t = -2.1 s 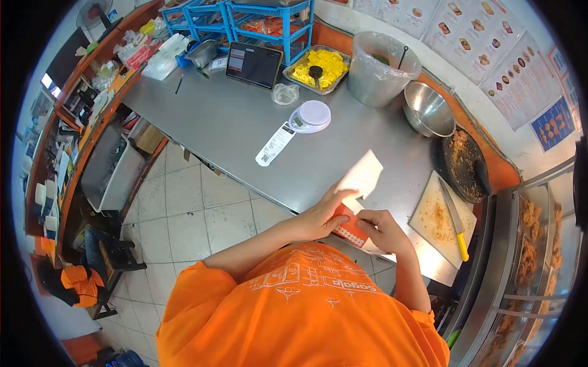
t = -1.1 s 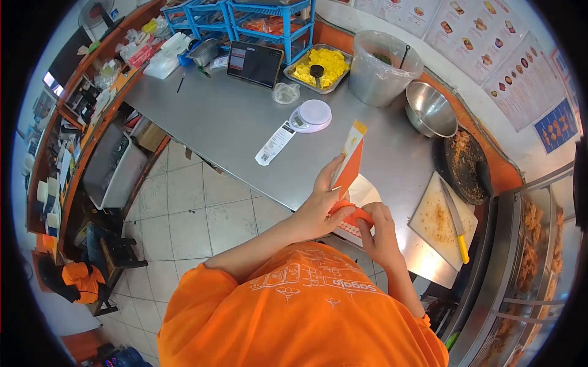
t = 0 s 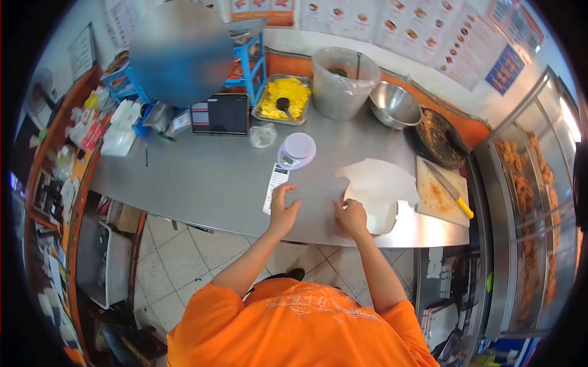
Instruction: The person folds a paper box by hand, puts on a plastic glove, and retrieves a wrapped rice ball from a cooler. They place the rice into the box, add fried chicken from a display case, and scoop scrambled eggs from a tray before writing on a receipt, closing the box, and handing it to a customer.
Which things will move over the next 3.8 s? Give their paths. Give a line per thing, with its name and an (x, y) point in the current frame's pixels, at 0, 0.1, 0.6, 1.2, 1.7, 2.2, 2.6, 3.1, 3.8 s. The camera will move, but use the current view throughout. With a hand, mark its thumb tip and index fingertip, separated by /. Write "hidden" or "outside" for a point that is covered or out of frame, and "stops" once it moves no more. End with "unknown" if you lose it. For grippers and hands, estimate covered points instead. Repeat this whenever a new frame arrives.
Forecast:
clear plastic glove: (263, 136) (263, 136) (291, 127) (414, 355) outside outside outside hidden hidden
left hand: (298, 202)/(294, 189) (286, 190)/(280, 178) (282, 132)/(281, 128) (430, 346)/(424, 343) outside outside outside unknown
right hand: (333, 202)/(343, 207) (335, 202)/(345, 207) (381, 231)/(382, 228) (416, 362)/(416, 358) outside outside unknown

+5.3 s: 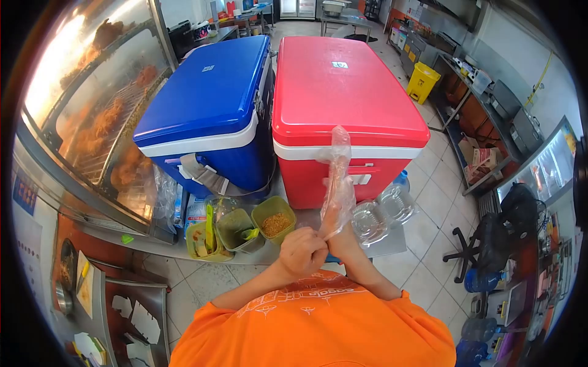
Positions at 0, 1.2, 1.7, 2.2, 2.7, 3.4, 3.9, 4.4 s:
clear plastic glove: (338, 188) (267, 222) (426, 109) (442, 128) (485, 127) (362, 134) (370, 102) (527, 83)
red cooler lid: (343, 90) (343, 90) (334, 83) (367, 53) (447, 63) (435, 51) (435, 51) (445, 64)
paper-wrapped rice ball: hidden hidden hidden hidden hidden hidden (349, 105) (253, 252)
left hand: (320, 236)/(320, 242) (291, 234)/(295, 212) (266, 118)/(267, 111) outside (315, 169)/(313, 136) (280, 196)/(288, 163) (237, 204)/(249, 173) (253, 257)/(245, 217)
right hand: (319, 207)/(322, 185) (306, 180)/(239, 175) (395, 76)/(410, 67) (416, 105)/(437, 84) (473, 96)/(506, 88) (352, 161)/(357, 153) (342, 116)/(341, 117) (509, 36)/(533, 53)

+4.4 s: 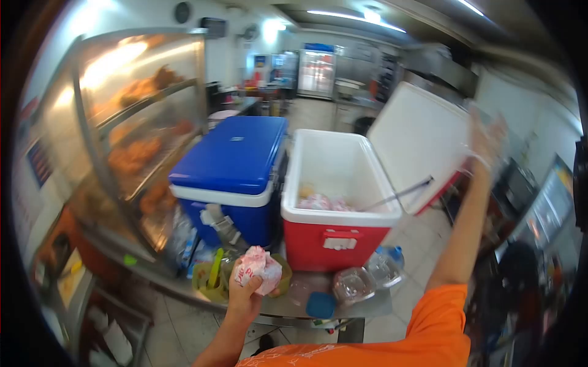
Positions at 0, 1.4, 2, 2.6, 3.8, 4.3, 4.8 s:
clear plastic glove: (485, 142) hidden hidden hidden (65, 310) (101, 301) (107, 275)
white printed receipt: hidden hidden hidden hidden hidden (65, 246) (79, 200)
red cooler lid: (423, 145) hidden hidden hidden (238, 182) stops

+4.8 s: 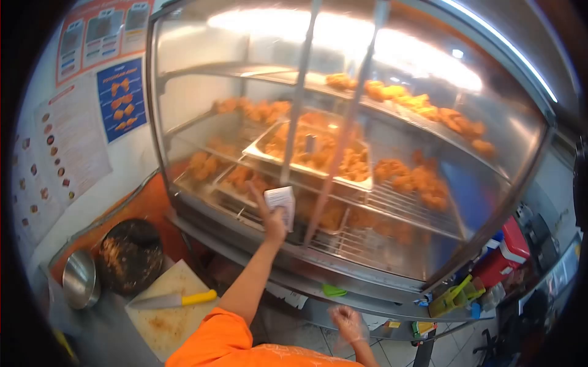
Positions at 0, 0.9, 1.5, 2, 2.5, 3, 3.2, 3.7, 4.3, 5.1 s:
clear plastic glove: (349, 325) (221, 204) (178, 142) (245, 108) (233, 100) (239, 97) (230, 105) (194, 141) (127, 242) outside
white printed receipt: (281, 207) (174, 299) (133, 300) (137, 339) (128, 315) (121, 334) (112, 334) outside hidden hidden
fried chicken piece: hidden (215, 105) (215, 105) (215, 105) (219, 100) hidden hidden hidden (103, 219) outside
sliding glass door: (241, 128) (272, 117) (364, 131) hidden hidden hidden hidden hidden hidden hidden
left hand: (281, 212)/(248, 181) (184, 306)/(177, 291) (134, 303)/(127, 290) (144, 345)/(138, 342) (130, 321)/(125, 316) (122, 339)/(119, 333) (118, 335)/(112, 329) outside unknown
right hand: (332, 312)/(330, 311) (210, 200)/(218, 193) (167, 141)/(176, 137) (236, 115)/(243, 109) (226, 95)/(237, 93) (230, 92)/(234, 93) (223, 98)/(223, 101) (184, 136)/(186, 135) (105, 208)/(98, 203) unknown

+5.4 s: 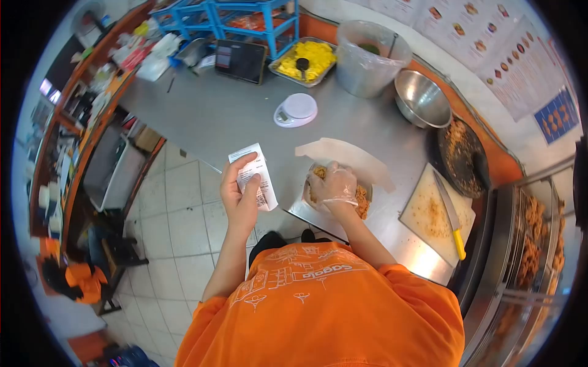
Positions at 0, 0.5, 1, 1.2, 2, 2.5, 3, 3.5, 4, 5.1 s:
orange and white paper box: (342, 182) (342, 182) (342, 187) (343, 186) (338, 183) (343, 159) stops
clear plastic glove: (337, 186) (362, 209) (362, 204) (368, 196) (367, 203) (326, 78) (315, 67) (303, 76) (297, 74) (309, 74)
white printed receipt: (254, 177) (258, 125) (271, 126) (278, 128) (297, 193) (250, 135) (226, 116) (286, 90) (285, 87) (218, 104)
fried chicken piece: (360, 200) (351, 194) (354, 188) (354, 184) (351, 194) (351, 177) stops
small black scoop: (302, 65) (302, 65) (302, 65) (302, 65) (302, 65) (302, 65) (310, 58) (295, 70) (286, 71) (301, 66)
left hand: (254, 177)/(255, 157) (220, 110)/(268, 103) (228, 105)/(288, 105) (238, 106)/(295, 105) (305, 181)/(307, 173) (251, 129)/(261, 121) (228, 111)/(235, 103) (278, 77)/(286, 83) (273, 73)/(285, 82) (217, 103)/(223, 94)
right hand: (316, 175)/(335, 171) (339, 199)/(361, 188) (352, 192)/(362, 188) (353, 185)/(360, 185) (359, 188)/(360, 176) (306, 65)/(317, 54) (307, 66)/(310, 56) (295, 75)/(297, 63) (284, 76)/(285, 69) (297, 56)/(309, 67)

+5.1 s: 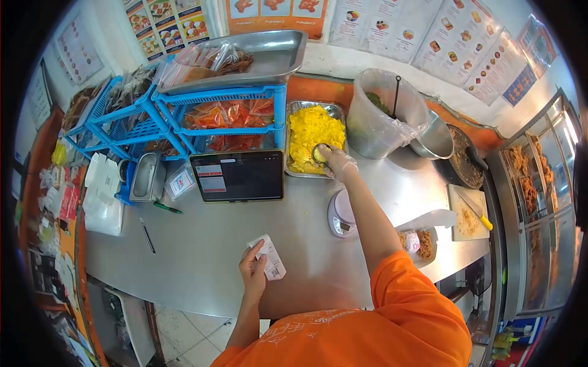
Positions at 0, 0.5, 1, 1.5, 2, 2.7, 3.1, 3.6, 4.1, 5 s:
clear plastic glove: (339, 162) (474, 233) (422, 275) (398, 218) (452, 199) (557, 239) (543, 316) (542, 308) (550, 268) (551, 235)
white printed receipt: (268, 257) (298, 251) (330, 252) (280, 261) (336, 262) (505, 249) (501, 244) (503, 246) (522, 243) (521, 261)
small black scoop: (321, 153) (468, 208) (423, 255) (382, 188) (328, 163) stops
portion of scrambled egg: (320, 154) (469, 209) (410, 262) stops
sliding glass door: hidden hidden hidden hidden hidden (560, 255) (560, 255) (560, 255) (553, 196) hidden
sliding glass door: hidden hidden hidden hidden hidden (563, 261) (555, 263) (551, 261) (564, 236) (560, 205)
left hand: (264, 257)/(262, 241) (290, 246)/(293, 230) (324, 248)/(328, 234) (271, 257)/(269, 241) (331, 264)/(329, 247) (505, 248)/(507, 243) (504, 240)/(502, 234) (504, 245)/(506, 239) (522, 241)/(526, 234) (519, 263)/(528, 245)
right hand: (319, 146)/(326, 149) (465, 212)/(472, 198) (422, 266)/(437, 249) (386, 204)/(392, 182) (445, 191)/(445, 174) (559, 226)/(561, 223) unknown

